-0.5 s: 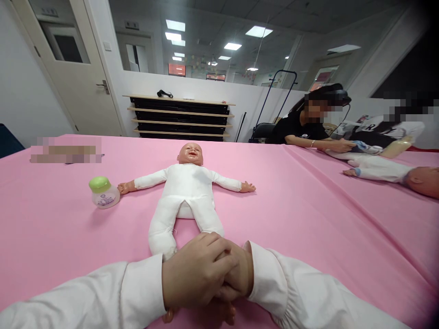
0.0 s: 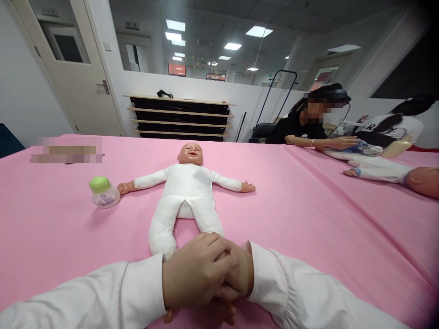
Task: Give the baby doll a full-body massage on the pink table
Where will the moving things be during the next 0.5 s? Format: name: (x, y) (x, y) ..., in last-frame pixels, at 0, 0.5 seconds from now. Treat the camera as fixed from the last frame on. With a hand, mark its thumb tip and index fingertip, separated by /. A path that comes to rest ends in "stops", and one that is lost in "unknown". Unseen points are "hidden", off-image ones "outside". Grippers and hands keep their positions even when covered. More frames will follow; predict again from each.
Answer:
left hand: (228, 282)/(239, 268) (207, 226)/(221, 217)

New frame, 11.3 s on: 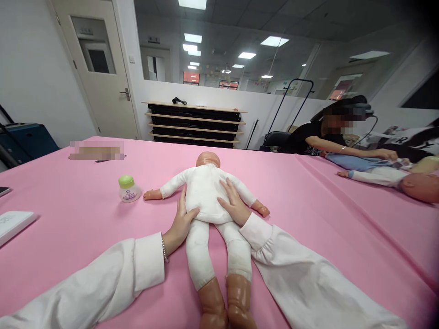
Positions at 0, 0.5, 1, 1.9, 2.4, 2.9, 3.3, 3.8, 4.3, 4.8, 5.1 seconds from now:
small clear bottle with green cap: (128, 189) (128, 189) (128, 189) (132, 187) (132, 188) (192, 221) (187, 216) (172, 204) (161, 198) stops
left hand: (198, 205)/(189, 185) (194, 206)/(203, 193) (183, 207)/(191, 194) (145, 188)/(125, 171) (142, 185)/(122, 170) (197, 239)/(197, 222) (200, 230)/(211, 230) (180, 208)/(180, 191) (166, 198)/(155, 179) (199, 243)/(212, 229) (204, 252)/(220, 234)
right hand: (218, 199)/(221, 182) (219, 200)/(216, 187) (222, 199)/(216, 189) (225, 198)/(215, 195) (212, 207)/(194, 215) (213, 204)/(194, 221) (212, 207)/(194, 223) (212, 207)/(195, 220) (212, 207)/(195, 219) (216, 201)/(196, 219) (214, 203)/(193, 216)

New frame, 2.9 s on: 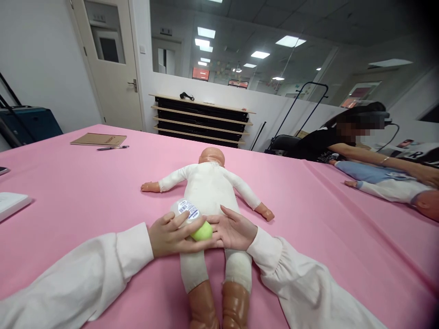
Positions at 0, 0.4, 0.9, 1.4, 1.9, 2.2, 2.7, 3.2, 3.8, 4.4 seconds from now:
small clear bottle with green cap: (193, 220) (188, 214) (173, 200) (161, 193) stops
left hand: (198, 241)/(198, 222) (202, 231)/(214, 232) (181, 205)/(183, 187) (167, 194)/(157, 172) (199, 245)/(215, 231) (204, 256)/(222, 238) (205, 257)/(224, 244) (194, 236)/(210, 231) (201, 231)/(215, 218) (197, 230)/(212, 223)
right hand: (217, 204)/(195, 220) (215, 208)/(195, 223) (216, 208)/(196, 219) (216, 207)/(197, 218) (220, 201)/(198, 218) (218, 203)/(195, 216) (216, 204)/(196, 216) (211, 209)/(195, 218) (218, 211)/(205, 203) (223, 200)/(222, 186)

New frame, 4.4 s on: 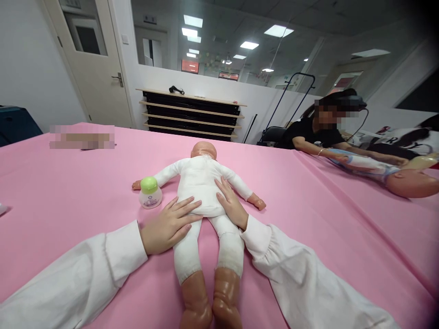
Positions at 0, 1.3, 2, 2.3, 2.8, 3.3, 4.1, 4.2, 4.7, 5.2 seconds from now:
right hand: (216, 193)/(214, 179) (214, 207)/(202, 196) (219, 194)/(212, 182) (220, 203)/(209, 190) (215, 204)/(205, 194) stops

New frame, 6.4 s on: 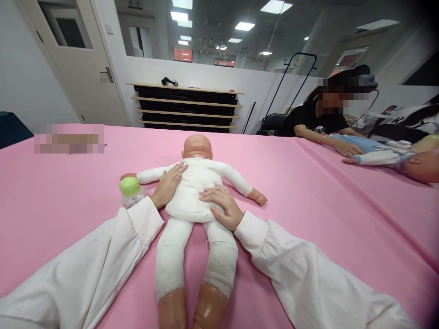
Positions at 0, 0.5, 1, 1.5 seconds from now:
left hand: (181, 174)/(188, 166) (173, 174)/(174, 166) stops
right hand: (209, 207)/(199, 202) (218, 197)/(205, 183) (228, 181)/(231, 173) (222, 185)/(217, 169)

